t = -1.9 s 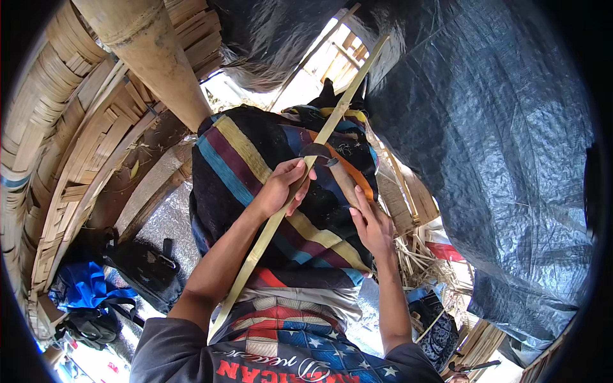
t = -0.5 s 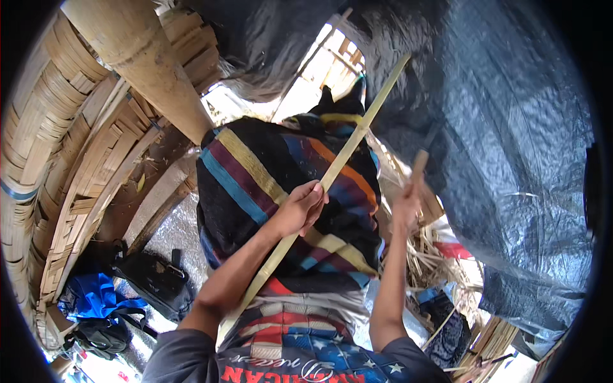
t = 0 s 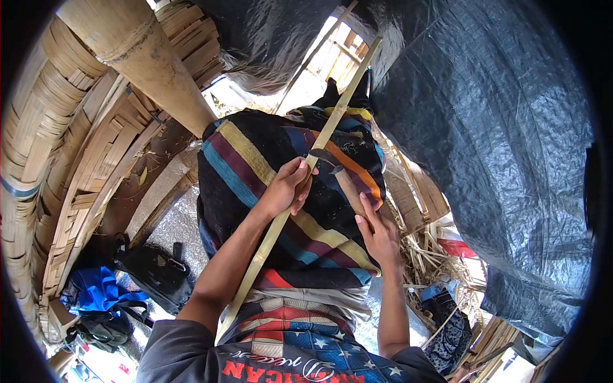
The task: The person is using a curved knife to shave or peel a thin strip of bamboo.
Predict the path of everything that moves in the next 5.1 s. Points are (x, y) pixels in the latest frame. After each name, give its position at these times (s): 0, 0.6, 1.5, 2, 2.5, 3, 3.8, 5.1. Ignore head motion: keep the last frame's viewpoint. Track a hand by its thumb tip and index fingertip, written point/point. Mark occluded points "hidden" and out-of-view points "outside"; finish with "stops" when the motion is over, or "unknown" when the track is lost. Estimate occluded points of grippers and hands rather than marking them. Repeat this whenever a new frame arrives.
long thin bamboo strip: (299, 180) (304, 176) (303, 179) (303, 178) (303, 184) (281, 206) (292, 185) (296, 178)
curved knife with wooden handle: (348, 186) (353, 176) (351, 178) (351, 175) (380, 172) (387, 176) (333, 210) (340, 200)
left hand: (306, 159)/(315, 174) (308, 163)/(313, 180) (309, 165)/(313, 181) (308, 164)/(312, 180) (309, 179)/(315, 172) (278, 242)/(258, 235) (287, 194)/(292, 208) (288, 186)/(297, 198)
right hand: (361, 216)/(366, 192) (363, 206)/(369, 182) (365, 203)/(371, 179) (364, 203)/(369, 179) (380, 203)/(389, 185) (386, 207)/(395, 189) (349, 241)/(352, 216) (357, 227)/(359, 203)

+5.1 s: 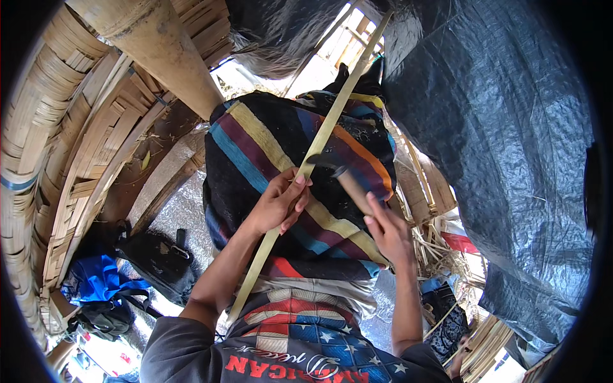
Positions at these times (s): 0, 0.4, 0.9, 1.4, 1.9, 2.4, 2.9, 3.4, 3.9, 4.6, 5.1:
long thin bamboo strip: (308, 165) (311, 160) (314, 157) (315, 157) (324, 160) (312, 156) (309, 162) (310, 160) (305, 158) (318, 162) (316, 162)
curved knife with wooden handle: (352, 189) (347, 194) (352, 173) (371, 164) (394, 148) (375, 171) (344, 201) (345, 194) (338, 191) (379, 137) (381, 151)
left hand: (300, 172)/(309, 185) (298, 175)/(309, 188) (300, 174)/(310, 190) (298, 174)/(308, 190) (304, 183)/(312, 199) (297, 171)/(308, 187) (298, 179)/(306, 188) (296, 172)/(306, 187) (293, 170)/(304, 187) (301, 175)/(310, 193) (301, 173)/(311, 193)
right hand: (369, 217)/(373, 193) (365, 222)/(365, 198) (367, 203)/(369, 180) (386, 195)/(390, 169) (398, 179)/(403, 156) (385, 201)/(390, 176) (365, 228)/(363, 204) (364, 221)/(365, 197) (361, 216)/(360, 192) (386, 168)/(391, 142) (386, 185)/(392, 159)

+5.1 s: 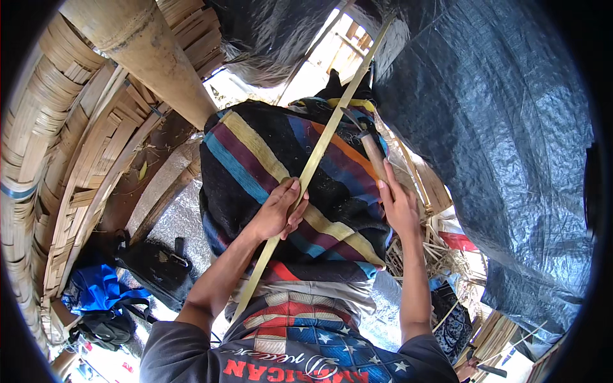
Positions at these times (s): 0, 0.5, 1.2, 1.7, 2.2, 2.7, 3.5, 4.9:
long thin bamboo strip: (310, 168) (302, 168) (302, 167) (305, 168) (303, 165) (309, 167) (297, 163) (300, 161)
curved knife with wooden handle: (374, 155) (336, 204) (344, 189) (335, 204) (346, 184) (334, 197) (358, 176) (353, 177)
left hand: (296, 179)/(306, 198) (288, 177)/(300, 192) (290, 176)/(299, 193) (291, 180)/(301, 195) (293, 178)/(300, 193) (296, 178)/(304, 194) (289, 171)/(295, 188) (287, 170)/(299, 186)
right hand: (380, 188)/(385, 163) (358, 233)/(356, 208) (363, 221)/(361, 196) (358, 236)/(356, 209) (364, 214)/(363, 189) (359, 227)/(355, 200) (384, 197)/(382, 173) (367, 208)/(371, 181)

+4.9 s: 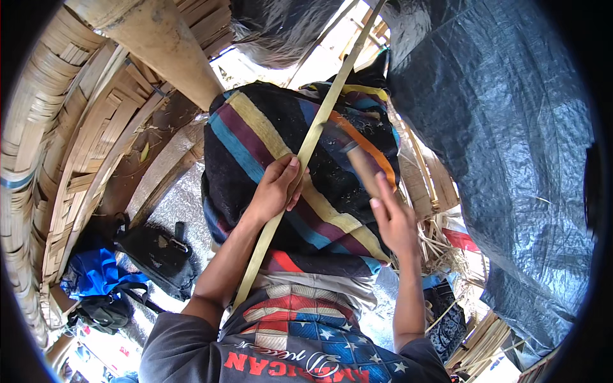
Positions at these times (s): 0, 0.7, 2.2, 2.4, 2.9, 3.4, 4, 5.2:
long thin bamboo strip: (308, 147) (309, 152) (303, 145) (332, 156) (308, 142) (316, 137) (316, 141) (311, 153)
curved knife with wooden handle: (363, 167) (347, 175) (349, 171) (394, 154) (386, 156) (359, 162) (365, 145) (352, 179)
left hand: (294, 156)/(306, 173) (296, 160)/(305, 181) (293, 154)/(302, 170) (308, 170)/(313, 188) (295, 159)/(303, 176) (298, 163)/(307, 182) (305, 168)/(311, 186) (315, 144)/(316, 153)
right hand: (377, 200)/(382, 172) (361, 212)/(364, 184) (364, 203)/(365, 176) (390, 181)/(398, 162) (389, 195)/(402, 170) (368, 198)/(375, 170) (373, 173)/(385, 148) (357, 218)/(369, 186)

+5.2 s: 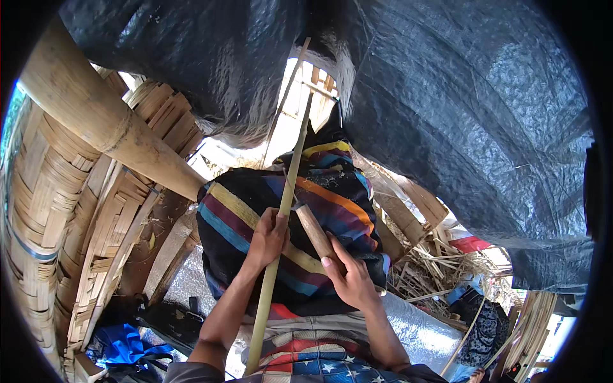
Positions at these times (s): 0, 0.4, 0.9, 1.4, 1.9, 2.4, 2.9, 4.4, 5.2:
long thin bamboo strip: (283, 218) (291, 211) (298, 210) (294, 214) (286, 199) (290, 200) (287, 196) (290, 206) (290, 208)
curved knife with wooden handle: (314, 231) (332, 232) (316, 236) (312, 227) (343, 220) (329, 227) (330, 225) (330, 202) (332, 217)
left hand: (282, 211)/(287, 218) (293, 183)/(301, 190) (292, 177)/(304, 181) (290, 193)/(305, 197) (280, 193)/(295, 203) (283, 204)/(299, 216) (280, 206)/(297, 216) (284, 214)/(300, 225) (288, 218)/(305, 230)
right hand: (325, 261)/(332, 232) (331, 268)/(341, 243) (295, 277)/(316, 243) (292, 267)/(325, 229) (351, 250)/(358, 231) (346, 251)/(350, 229) (351, 249)/(351, 225) (351, 226)/(347, 203) (350, 240)/(348, 215)

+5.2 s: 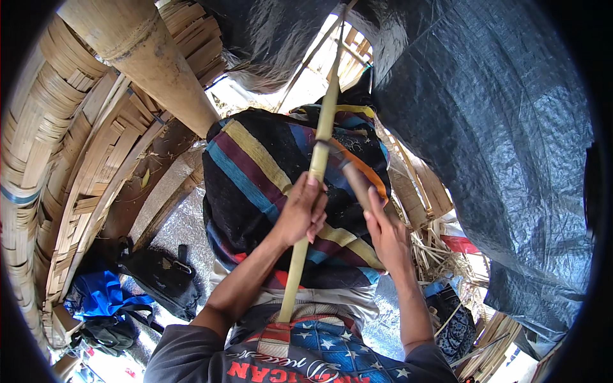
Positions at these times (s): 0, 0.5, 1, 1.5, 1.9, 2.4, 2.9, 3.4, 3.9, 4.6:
long thin bamboo strip: (318, 165) (307, 163) (305, 164) (321, 165) (317, 163) (328, 172) (315, 165) (314, 164) (310, 162) (327, 155)
curved knife with wooden handle: (357, 184) (345, 198) (343, 198) (354, 168) (349, 200) (353, 174) (348, 205) (351, 194) (346, 207) (383, 161)
left hand: (314, 176)/(328, 192) (301, 166)/(316, 180) (300, 168)/(315, 182) (313, 174)/(326, 190) (309, 169)/(323, 185) (322, 182)/(334, 198) (307, 168)/(321, 185) (308, 172)/(321, 188) (304, 169)/(317, 184) (317, 171)/(332, 187)
right hand: (370, 212)/(375, 186) (359, 231)/(363, 203) (354, 233)/(359, 206) (360, 204)/(369, 176) (361, 238)/(367, 206) (365, 211)/(372, 182) (362, 244)/(367, 213) (364, 229)/(368, 200) (360, 240)/(363, 211) (385, 193)/(391, 173)

